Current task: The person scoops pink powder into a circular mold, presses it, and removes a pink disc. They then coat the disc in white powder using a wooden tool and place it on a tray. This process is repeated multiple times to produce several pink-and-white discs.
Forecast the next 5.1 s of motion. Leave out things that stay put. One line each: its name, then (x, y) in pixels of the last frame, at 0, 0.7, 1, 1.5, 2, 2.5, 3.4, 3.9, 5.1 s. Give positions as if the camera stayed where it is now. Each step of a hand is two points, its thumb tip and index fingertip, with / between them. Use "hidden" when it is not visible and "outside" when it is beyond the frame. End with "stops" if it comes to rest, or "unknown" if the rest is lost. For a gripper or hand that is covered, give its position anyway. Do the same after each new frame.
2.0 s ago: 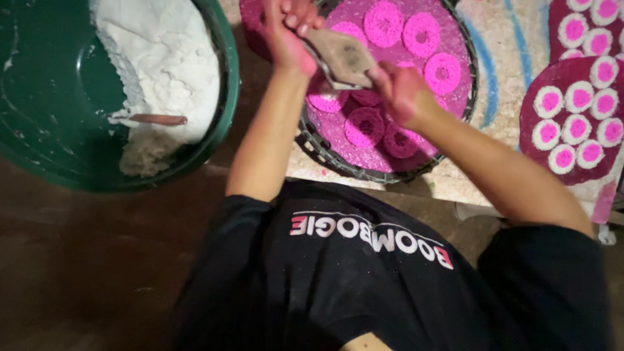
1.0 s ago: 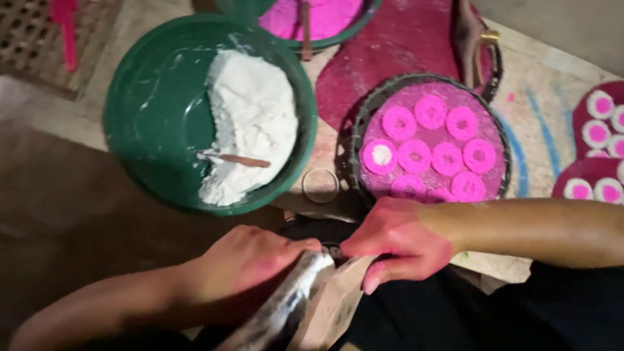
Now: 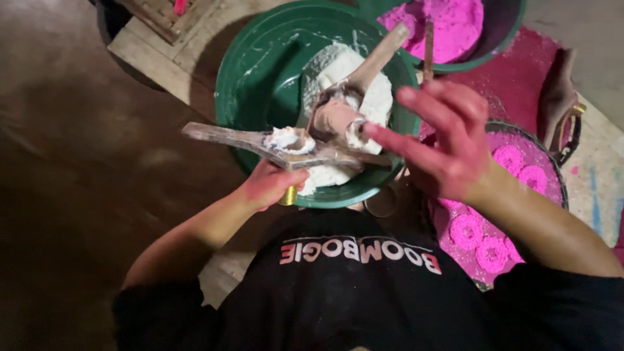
wooden dough press with brass nozzle: (312, 137) (211, 102) (215, 114) (220, 115) (280, 120) (296, 131) (293, 85) (294, 115) (454, 229)
wooden-handled spatula coated in white dough: (361, 156) (361, 156) (274, 116) (320, 148) (367, 150) (342, 149) (329, 132) (325, 126) (348, 111)
left hand: (307, 173)/(310, 166) (242, 133)/(238, 119) (239, 117)/(211, 98) (243, 112)/(206, 91) (280, 122)/(260, 79) (305, 143)/(307, 122) (305, 89)/(299, 63) (308, 121)/(310, 93) (448, 189)/(460, 202)
right hand: (399, 129)/(362, 136) (340, 135)/(333, 110) (312, 131)/(293, 114) (343, 169)/(299, 153) (399, 163)/(378, 148) (379, 168)/(358, 151) (349, 152)/(340, 129) (336, 140)/(325, 122) (490, 261)/(521, 230)

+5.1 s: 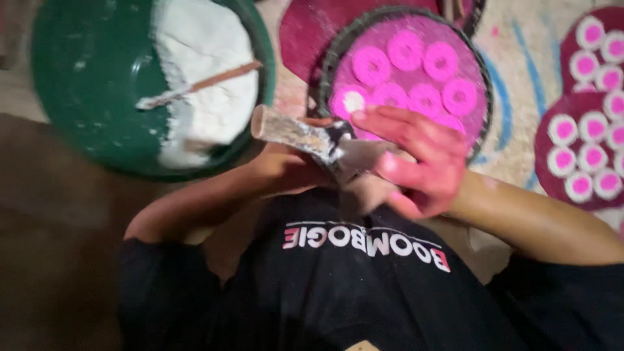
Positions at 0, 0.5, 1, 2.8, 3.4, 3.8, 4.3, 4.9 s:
wooden dough press with brass nozzle: (341, 156) (459, 99) (449, 117) (424, 94) (547, 106) (499, 101) (415, 109) (408, 95)
round dark woven basket tray: (406, 93) (406, 93) (406, 93) (406, 93) (396, 98) (400, 95) (420, 101) (420, 101)
round pink liner sheet with pink dough discs: (408, 90) (408, 90) (408, 90) (408, 90) (397, 96) (402, 95) (421, 99) (421, 99)
left hand: (326, 115)/(346, 120) (411, 127)/(425, 102) (389, 45)/(409, 49) (380, 10)/(390, 3) (314, 102)/(301, 78) (320, 90)/(318, 62) (342, 47)/(382, 38) (347, 32)/(362, 47)
right hand: (379, 173)/(375, 132) (522, 132)/(454, 131) (495, 144)/(456, 168) (466, 136)/(428, 131) (562, 170)/(495, 123) (519, 160)/(471, 129) (456, 136)/(428, 161) (434, 121)/(431, 138)

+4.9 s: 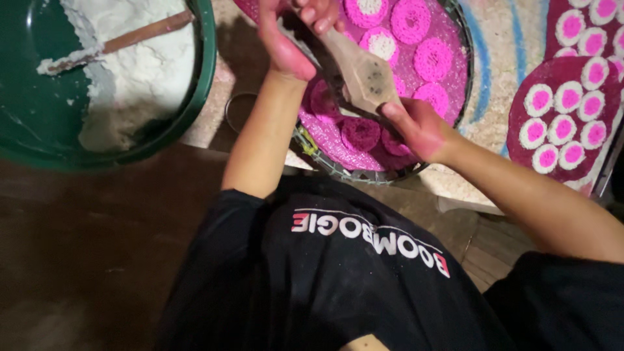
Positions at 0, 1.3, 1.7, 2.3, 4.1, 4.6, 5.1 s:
wooden dough press with brass nozzle: (359, 73) (402, 90) (428, 66) (413, 78) (467, 58) (473, 18) (457, 7)
left hand: outside/(299, 12) outside/(368, 17) unknown
right hand: (388, 104)/(387, 119) (432, 116)/(412, 131) (453, 96)/(445, 119) (442, 103)/(429, 127) (478, 91)/(471, 114) (484, 51)/(474, 71) (475, 39)/(459, 65)

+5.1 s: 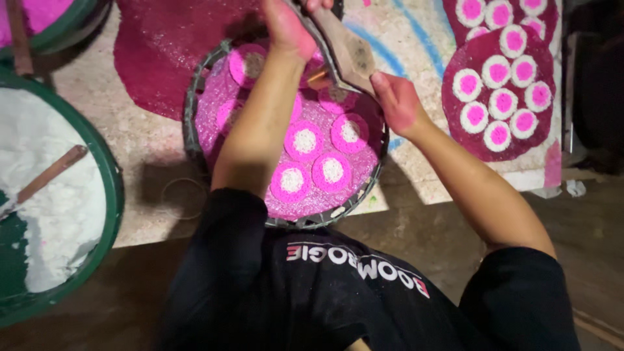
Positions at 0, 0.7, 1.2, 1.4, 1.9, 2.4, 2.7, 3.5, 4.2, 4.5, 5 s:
wooden dough press with brass nozzle: (343, 57) (337, 35) (329, 24) (337, 16) outside outside stops
left hand: outside/(293, 3) outside outside/(304, 17) (289, 4)/(294, 13) (204, 170)/(181, 136) (187, 205)/(186, 186) (210, 173)/(206, 154) (214, 154)/(201, 151) (211, 145)/(200, 142) (214, 140)/(201, 137) (216, 137)/(211, 135)
right hand: (375, 73)/(374, 95) (362, 45)/(366, 58) (363, 47)/(360, 65) (367, 40)/(363, 64) outside/(318, 6) outside (375, 68)/(378, 59) (370, 116)/(376, 105) (372, 116)/(381, 113) (372, 123)/(382, 111) (366, 119)/(374, 115)

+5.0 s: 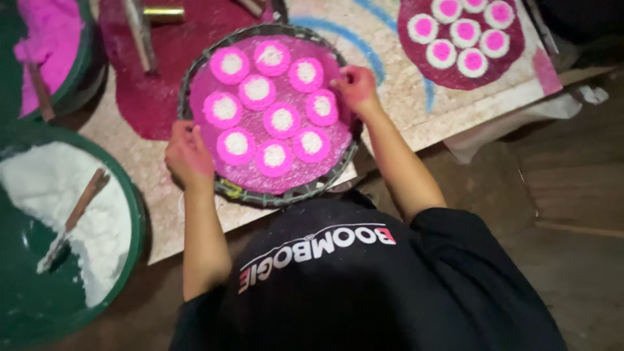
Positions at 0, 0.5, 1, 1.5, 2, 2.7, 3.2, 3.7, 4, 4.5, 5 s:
wooden dough press with brass nozzle: (141, 21) (141, 21) (141, 21) (141, 21) (141, 21) (141, 21) (141, 21) (141, 21) (141, 21) (141, 21) (161, 12)
round dark woven basket tray: (270, 115) (270, 115) (270, 115) (270, 115) (270, 115) (312, 105) (309, 114) (301, 116) (300, 114) (281, 117) (281, 117)
round pink liner sheet with pink dough discs: (271, 114) (330, 80) (487, 65) (449, 70) (481, 61) stops
plain round pink liner sheet: hidden (360, 112) (360, 112) (360, 112) (360, 112) (303, 118) (311, 95) (304, 112) (300, 117) (282, 117) (282, 117)
thin white ring mold: (189, 205) (189, 205) (189, 205) (189, 205) (189, 205) (189, 205) (189, 205) (189, 205) (189, 205) (189, 205) (235, 178)
left hand: (198, 128)/(194, 128) (274, 43)/(271, 44) (451, 22)/(447, 19) (348, 56)/(349, 48) (268, 181)/(243, 183) (287, 178)/(272, 169) (282, 184)/(273, 177) (284, 189)/(267, 177) (278, 185)/(262, 174) (231, 203)/(224, 198) (242, 191)/(239, 187)
right hand: (333, 80)/(339, 73) (423, 43)/(424, 49) (571, 68)/(567, 76) (527, 65)/(529, 61) (385, 93)/(379, 72) (311, 180)/(293, 145) (359, 55)/(352, 60) (354, 65)/(341, 61) (347, 68)/(349, 59) (230, 27)/(224, 12) (153, 43)/(150, 18)

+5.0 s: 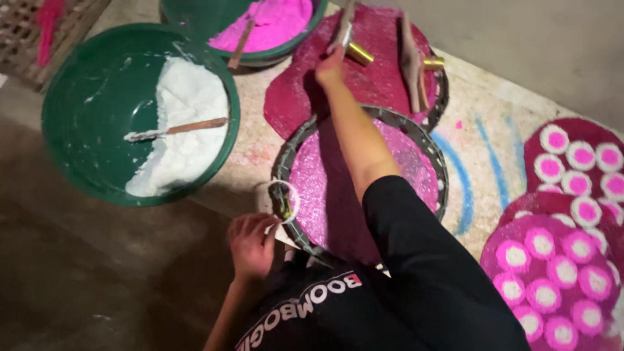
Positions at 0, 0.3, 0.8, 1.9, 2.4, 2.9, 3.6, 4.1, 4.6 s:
wooden dough press with brass nozzle: (345, 39) (370, 56) (253, 345) outside outside outside outside outside outside
wooden-handled spatula coated in white dough: (176, 130) (176, 130) (176, 130) (176, 130) (177, 122) (176, 164) (218, 167) (173, 187) (157, 173)
thin white ring mold: (279, 202) (314, 199) (310, 201) (310, 201) (310, 201) (310, 201) (310, 201) hidden hidden
left hand: (275, 225)/(276, 220) (307, 225)/(311, 205) (277, 249)/(264, 214) outside outside outside outside (26, 207)/(39, 180) (5, 201)/outside
right hand: (321, 59)/(336, 43) (357, 60)/(362, 49) outside/(312, 320) outside (96, 157)/(84, 143) (64, 195)/(50, 192) (63, 216)/(68, 202) (18, 226)/outside outside

